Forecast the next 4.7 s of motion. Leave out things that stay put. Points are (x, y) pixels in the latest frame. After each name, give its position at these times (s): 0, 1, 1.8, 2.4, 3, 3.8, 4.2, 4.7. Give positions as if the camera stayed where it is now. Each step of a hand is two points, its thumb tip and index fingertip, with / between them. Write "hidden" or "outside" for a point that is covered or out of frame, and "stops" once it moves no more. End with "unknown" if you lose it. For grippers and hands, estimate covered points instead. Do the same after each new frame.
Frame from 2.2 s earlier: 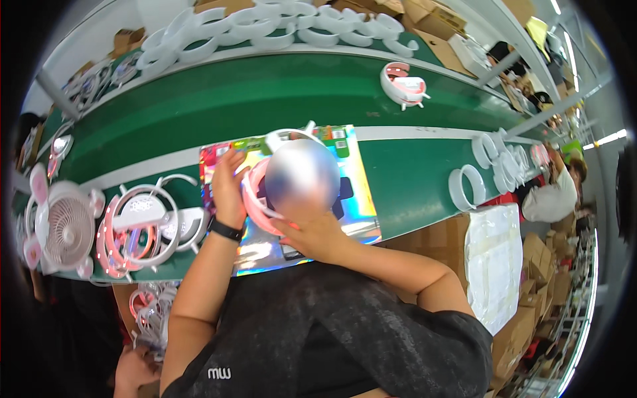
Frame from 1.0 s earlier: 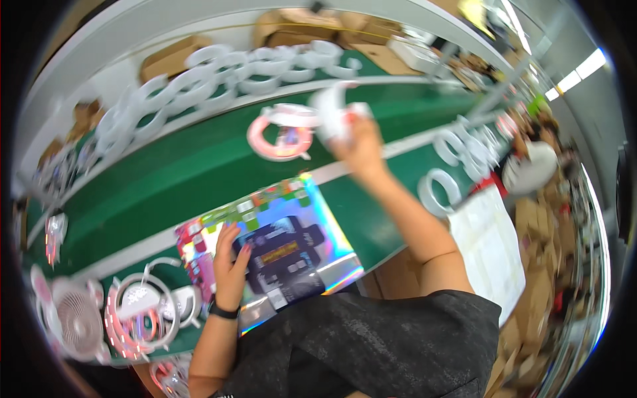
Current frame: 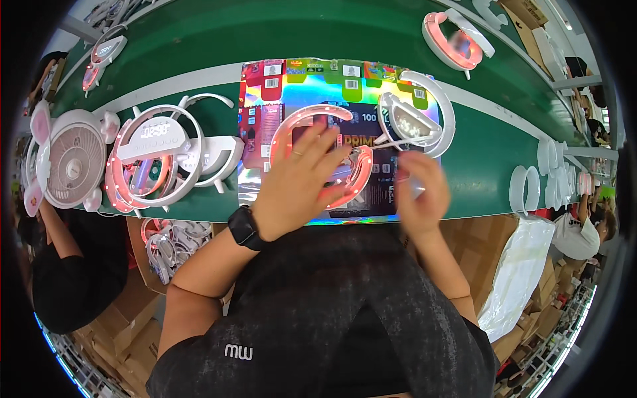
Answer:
pink-lit ring clock lamp with white cover: (323, 159) (315, 157) (315, 159) (311, 164) (311, 165) (326, 173) (326, 176) (323, 170)
left hand: (335, 182)/(341, 144) (338, 192)/(335, 175) (344, 186)/(350, 160) (335, 177)/(346, 158) (335, 176)/(348, 160) (317, 174)/(333, 163) (314, 173)/(330, 163) (311, 169)/(326, 161)
right hand: (406, 173)/(409, 155) (355, 182)/(359, 165) (355, 179)/(356, 173) (355, 178)/(356, 173) (354, 179)/(356, 175) (335, 201)/(338, 184) (330, 199)/(333, 180) (325, 196)/(330, 182)

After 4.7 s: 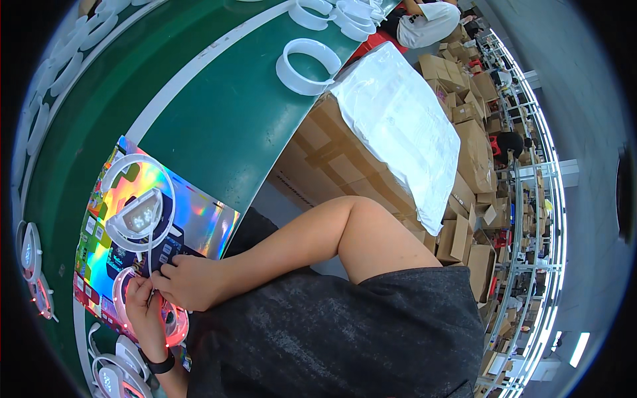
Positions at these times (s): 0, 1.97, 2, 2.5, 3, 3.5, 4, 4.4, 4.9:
pink-lit ring clock lamp with white cover: (151, 303) (143, 305) (149, 300) (164, 298) (179, 279) (152, 317) (171, 278) (112, 288) (104, 79)
translucent white C-shaped diffuser: (308, 67) (159, 269) (163, 271) (180, 280) (177, 283) (159, 308) (134, 299) (114, 291) (126, 63)
left hand: (158, 297)/(156, 282) (183, 301)/(134, 287) (185, 308)/(141, 293) (147, 254)/(140, 253) (153, 261)/(138, 246) (152, 253)/(122, 239) (163, 259)/(138, 241) (144, 262)/(119, 246) (161, 260)/(135, 248)
right hand: (180, 301)/(172, 289) (198, 243)/(182, 258) (200, 243)/(180, 256) (190, 229)/(179, 220) (193, 231)/(175, 218) (179, 218)/(159, 198) (207, 305)/(156, 264) (165, 252)/(128, 207) (154, 39)/(168, 11)

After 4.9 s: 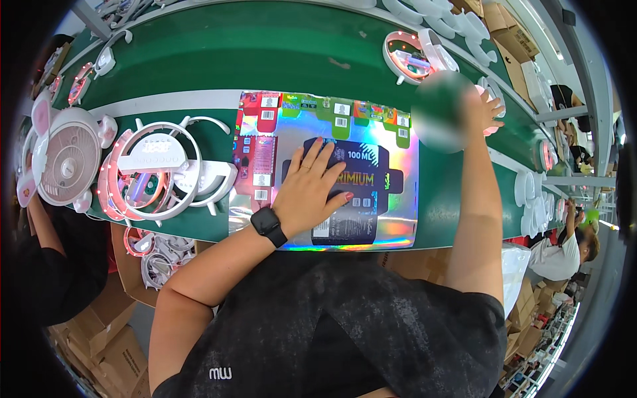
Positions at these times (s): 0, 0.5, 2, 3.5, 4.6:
pink-lit ring clock lamp with white cover: (484, 109) (539, 168) stops
pink-lit ring clock lamp with white cover: (410, 57) (428, 67) (342, 154) (297, 202) (289, 202)
translucent white C-shaped diffuser: (484, 111) (508, 129) stops
left hand: (346, 197)/(341, 164) (359, 174)/(357, 143) (299, 189)/(299, 180) (326, 218)/(311, 216) (319, 208)/(328, 203)
right hand: (465, 90)/(487, 89) (445, 83)/(450, 70) (436, 187)/(440, 164) (341, 220)/(343, 213) (335, 232)/(336, 219)

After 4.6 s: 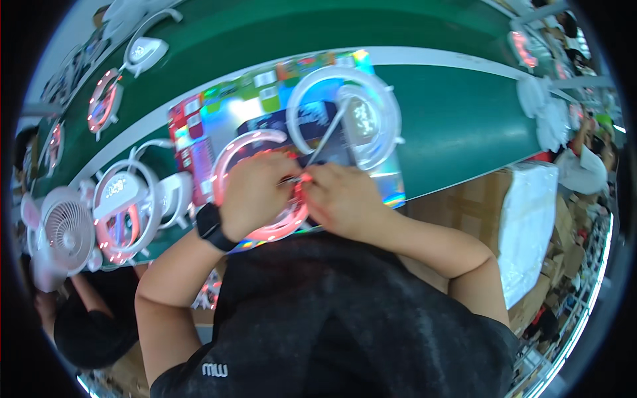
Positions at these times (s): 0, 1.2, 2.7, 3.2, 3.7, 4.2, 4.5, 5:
pink-lit ring clock lamp with white cover: (261, 185) (266, 187) (221, 199) (222, 203) (254, 217) (266, 215) (267, 199) (253, 233)
translucent white C-shaped diffuser: (532, 97) (493, 95) (234, 188) (236, 192) (265, 213) (274, 213) (275, 200) (266, 221)
left hand: (289, 182)/(297, 173) (300, 167)/(304, 149) (287, 211)/(236, 157) (280, 217)/(230, 167) (283, 146)/(264, 141) (278, 151)/(271, 139) (277, 156)/(273, 142) (282, 155)/(278, 123)
right hand: (315, 203)/(310, 188) (510, 93)/(516, 83) (291, 210)/(264, 194) (302, 213)/(279, 196) (327, 173)/(326, 151) (342, 180)/(339, 142) (338, 182)/(335, 142) (300, 188)/(302, 143)

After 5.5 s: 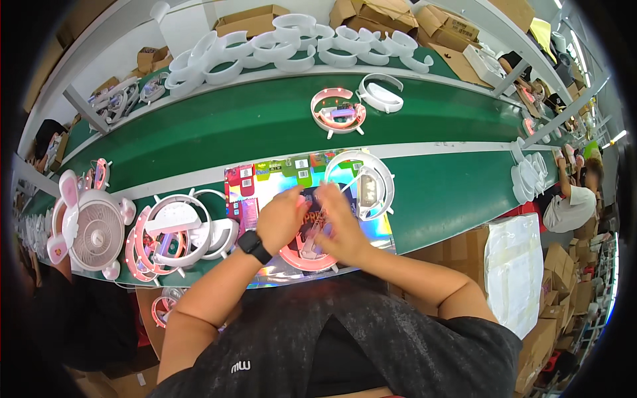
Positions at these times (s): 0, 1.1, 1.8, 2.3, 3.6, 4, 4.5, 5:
pink-lit ring clock lamp with white cover: (313, 231) (340, 120) (350, 122) stops
pink-lit ring clock lamp with white cover: (338, 112) (338, 112) (401, 114) (372, 222) (285, 237) (290, 233) (292, 238) (295, 242)
translucent white C-shaped diffuser: (312, 233) (336, 122) (347, 123) stops
left hand: (302, 208)/(299, 200) (234, 193)/(242, 181) (292, 206)/(291, 195) (350, 200)/(342, 191) (312, 240)/(307, 213) (312, 253)/(328, 230) (318, 240)/(309, 241) (318, 242)/(307, 238)
right hand: (312, 233)/(326, 185) (305, 157)/(291, 134) (382, 128)/(385, 119) (380, 185)/(391, 167) (360, 219)/(360, 209) (335, 243)/(331, 231) (329, 247)/(330, 235) (332, 242)/(333, 238)

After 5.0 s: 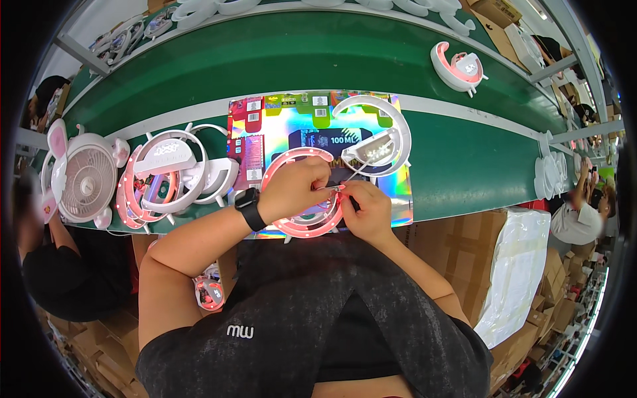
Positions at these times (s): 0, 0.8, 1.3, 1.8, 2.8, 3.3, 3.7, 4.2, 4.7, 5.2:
pink-lit ring clock lamp with white cover: (303, 193) (305, 193) (306, 192) (305, 194) (307, 188) (312, 190) (300, 192) (291, 189) (296, 184) (311, 178)
pair of interlocked translucent white diffusers: hidden hidden hidden hidden (546, 181) (546, 181) (546, 181) (537, 168) (488, 143) (488, 143)
translucent white C-shaped diffuser: hidden hidden hidden hidden hidden hidden (555, 172) (555, 172) (546, 173) (540, 156)
left hand: (328, 194)/(316, 188) (332, 195)/(339, 186) (330, 198)/(339, 189) (331, 203)/(338, 192) (335, 231)/(329, 199) (324, 226)/(324, 198) (286, 217)/(282, 182) (283, 215)/(267, 183) (282, 209)/(273, 180) (302, 207)/(284, 164)
right hand: (344, 196)/(345, 192) (342, 202)/(343, 194) (342, 204)/(343, 195) (341, 204)/(343, 195) (339, 206)/(340, 196) (339, 210)/(341, 201) (513, 154)/(529, 145) (517, 168)/(531, 165) (537, 190)/(548, 182) (546, 153)/(546, 152)

